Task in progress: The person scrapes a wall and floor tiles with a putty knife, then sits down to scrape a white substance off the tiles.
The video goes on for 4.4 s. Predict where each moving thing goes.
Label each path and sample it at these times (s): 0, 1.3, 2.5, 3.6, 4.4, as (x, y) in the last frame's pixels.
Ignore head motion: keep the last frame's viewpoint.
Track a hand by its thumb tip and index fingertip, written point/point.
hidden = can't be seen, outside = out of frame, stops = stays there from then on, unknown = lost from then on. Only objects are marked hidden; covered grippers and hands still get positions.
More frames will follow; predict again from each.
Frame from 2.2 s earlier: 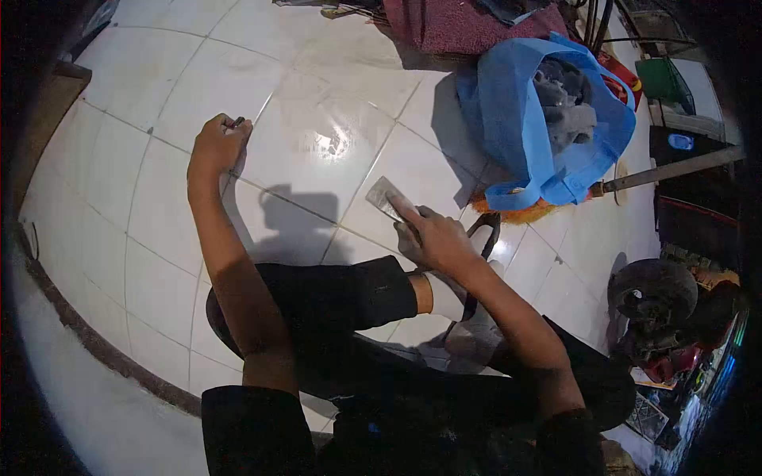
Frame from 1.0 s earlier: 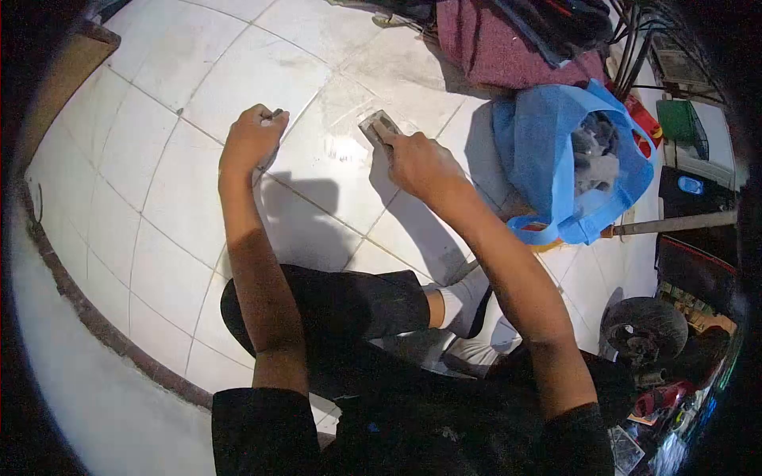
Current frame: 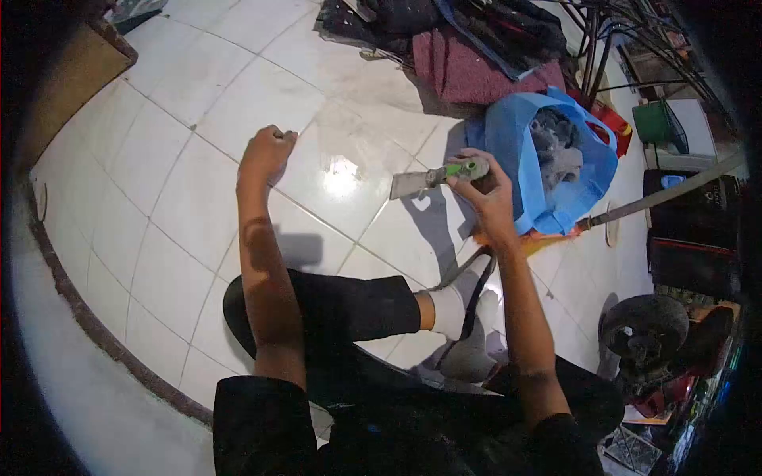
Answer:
putty knife with green handle: (436, 177) (401, 109) (384, 102) (387, 116) (394, 111)
small bottle with dark cap: (282, 134) (263, 131) stops
left hand: (293, 134)/(278, 141) (274, 127)/(263, 139) stops
right hand: (453, 179)/(458, 160) (428, 54)/(433, 84) (379, 56)/(395, 79) (373, 86)/(381, 104) (374, 85)/(383, 107)

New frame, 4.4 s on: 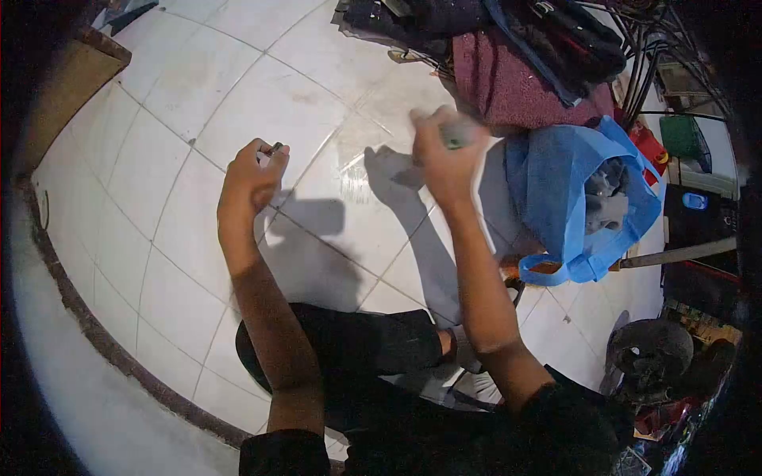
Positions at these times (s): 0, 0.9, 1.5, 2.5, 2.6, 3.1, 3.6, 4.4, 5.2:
putty knife with green handle: (438, 150) (424, 171) (451, 210) (417, 248) (410, 236) (421, 244) (409, 214) (424, 275) (390, 222)
small bottle with dark cap: (269, 152) (266, 150) (278, 164) (258, 196) (249, 193) (288, 216) (270, 227) (302, 253) (287, 370)
left hand: (288, 148)/(268, 161) (286, 149)/(267, 158) (294, 151)/(277, 158) (286, 161)/(268, 164) (282, 161)/(263, 165) (297, 173)/(280, 173) (287, 201)/(271, 191) (311, 192)/(295, 182) (301, 269)/(292, 251)
right hand: (413, 112)/(423, 142) (418, 110)/(432, 136) (470, 160)/(468, 183) (437, 288)/(429, 256) (434, 276)/(423, 246) (446, 278)/(436, 248) (438, 255)/(428, 225) (439, 312)/(432, 279) (401, 249)/(409, 226)

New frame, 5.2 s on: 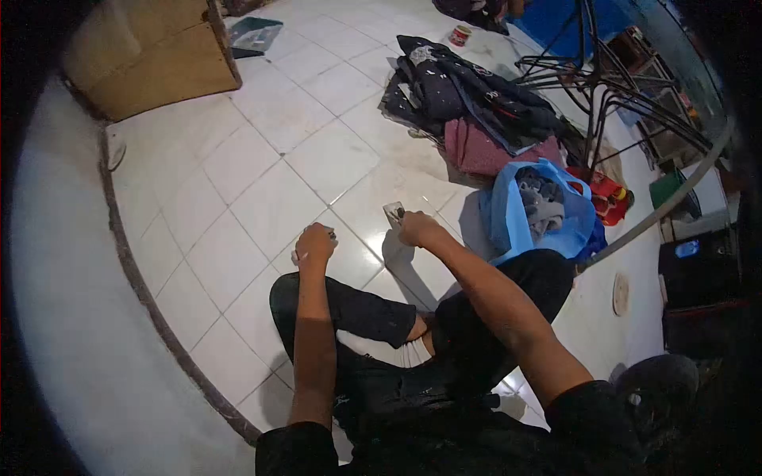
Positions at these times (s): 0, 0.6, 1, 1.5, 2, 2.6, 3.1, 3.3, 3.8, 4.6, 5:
putty knife with green handle: (396, 217) (420, 239) (425, 250) (395, 213) (392, 207) (414, 227) (403, 207) (394, 197) (400, 213) (434, 228) (405, 253)
small bottle with dark cap: (329, 232) (315, 234) (305, 236) (294, 238) stops
left hand: (335, 241)/(331, 232) (341, 230)/(328, 228) (362, 207)/(350, 207) (365, 205)/(353, 211) (363, 208)/(353, 213) (342, 239)/(333, 228) (365, 222)/(349, 220) (366, 222)/(352, 222) (366, 221)/(352, 218) (376, 223)/(362, 226) (392, 226)/(382, 240)
right hand: (401, 232)/(408, 224) (424, 261)/(422, 252) (427, 272)/(427, 256) (402, 229)/(398, 216) (402, 225)/(393, 207) (422, 241)/(415, 226) (412, 221)/(410, 214) (400, 211)/(401, 208) (406, 229)/(401, 214) (432, 234)/(436, 226) (393, 261)/(406, 249)

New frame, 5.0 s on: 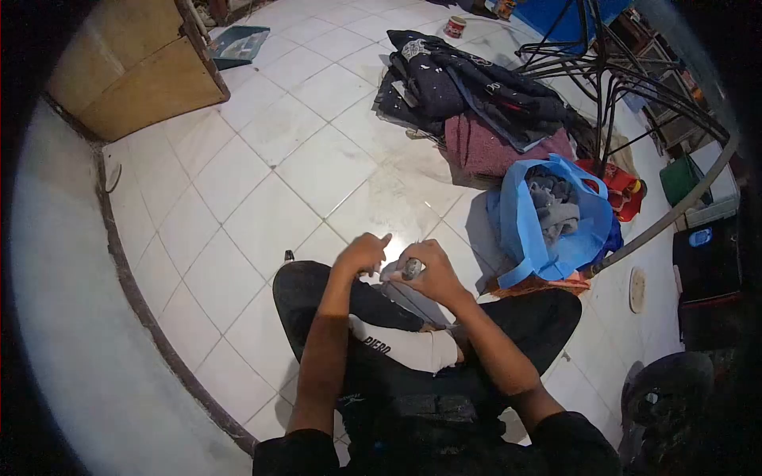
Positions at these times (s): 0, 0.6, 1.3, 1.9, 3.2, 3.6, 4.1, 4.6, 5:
putty knife with green handle: (405, 271) (445, 301) (410, 257) (396, 223) (385, 213) (387, 217) (388, 241) (382, 213) (385, 211)
left hand: (391, 239)/(381, 254) (438, 300)/(439, 287) (427, 296)/(426, 288) (414, 265)/(409, 259) (405, 248)/(400, 244) (403, 238)/(401, 241) (408, 271)/(401, 265) (402, 246)/(394, 245) (408, 243)/(397, 243)
right hand: (392, 281)/(405, 267) (426, 299)/(435, 297) (418, 285)/(430, 296) (401, 247)/(408, 260) (389, 227)/(394, 240) (389, 230)/(390, 234) (392, 255)/(395, 268) (383, 231)/(385, 244) (382, 230)/(384, 240)

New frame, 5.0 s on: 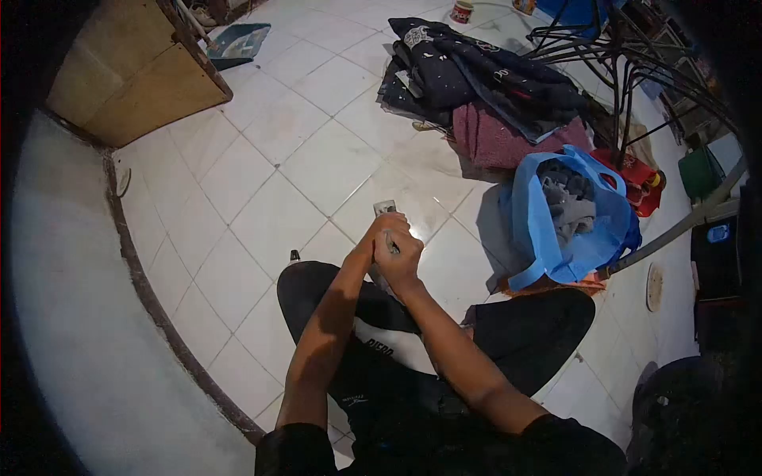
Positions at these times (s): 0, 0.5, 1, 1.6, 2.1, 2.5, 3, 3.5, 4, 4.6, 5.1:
putty knife with green handle: (386, 212) (400, 239) (392, 211) (393, 202) (399, 246) (387, 232) (379, 213) (385, 223) (382, 212) (381, 206) (381, 202)
left hand: (411, 244)/(401, 244) (422, 268)/(415, 263) (417, 244)/(412, 238) (416, 231)/(410, 227) (427, 270)/(422, 262) (412, 257)/(405, 252) (406, 243)/(397, 240) (408, 247)/(400, 247) (408, 239)/(399, 235) (407, 233)/(403, 228) (406, 225)/(397, 223)
right hand: (383, 232)/(385, 242) (404, 255)/(407, 267) (398, 226)/(402, 240) (395, 217)/(398, 225) (408, 258)/(411, 265) (391, 251)/(394, 256) (382, 233)/(385, 244) (385, 243)/(386, 251) (383, 226)/(383, 229) (384, 215)/(383, 219) (381, 216)/(379, 218)

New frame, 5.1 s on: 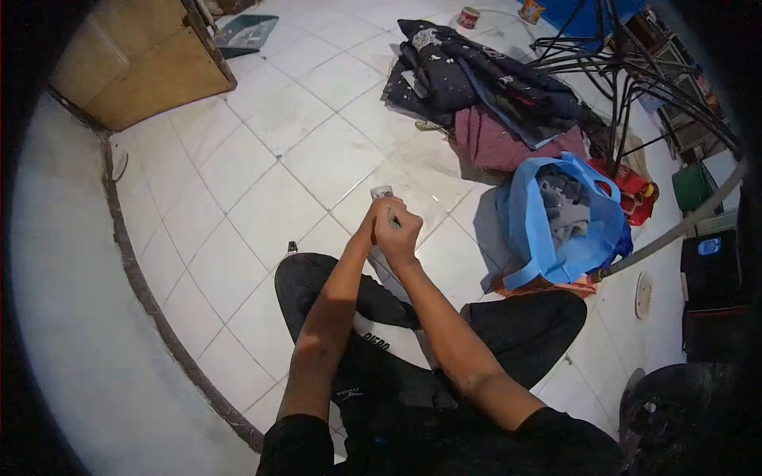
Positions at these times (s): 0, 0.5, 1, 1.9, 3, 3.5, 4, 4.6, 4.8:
putty knife with green handle: (383, 196) (390, 235) (379, 213) (402, 244) (461, 254) (450, 253) (445, 241) (417, 206) (417, 205)
left hand: (405, 221)/(397, 218) (416, 255)/(411, 248) (404, 239)/(399, 235) (426, 268)/(426, 261) (409, 227)/(400, 225) (400, 220)/(391, 221) (381, 205)/(372, 208) stops
right hand: (384, 210)/(382, 211) (403, 246)/(402, 252) (386, 223)/(386, 231) (414, 259)/(416, 264) (465, 278)/(476, 267) (465, 273)/(463, 252) (467, 264)/(453, 243) (431, 224)/(422, 209) (436, 225)/(424, 206)

